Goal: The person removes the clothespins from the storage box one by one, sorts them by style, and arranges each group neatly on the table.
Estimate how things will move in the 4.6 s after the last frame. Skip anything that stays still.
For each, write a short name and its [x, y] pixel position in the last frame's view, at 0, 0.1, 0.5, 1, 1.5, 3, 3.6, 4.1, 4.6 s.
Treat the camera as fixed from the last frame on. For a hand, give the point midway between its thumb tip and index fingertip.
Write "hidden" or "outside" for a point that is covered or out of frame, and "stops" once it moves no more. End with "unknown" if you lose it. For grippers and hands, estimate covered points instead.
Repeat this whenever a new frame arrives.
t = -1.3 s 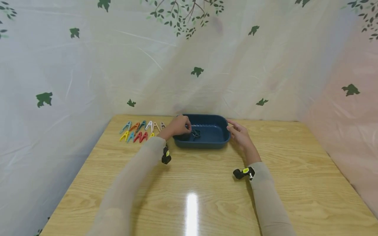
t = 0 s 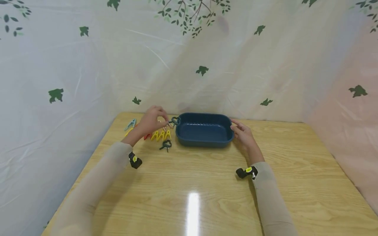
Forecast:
dark green plant clip: [174, 121] [172, 122] [162, 128] [157, 137] [155, 143] [157, 146] stops
left hand: [168, 123] [166, 124] [155, 129] [150, 137] [147, 142] [150, 151] [151, 152] [152, 152] [155, 148]

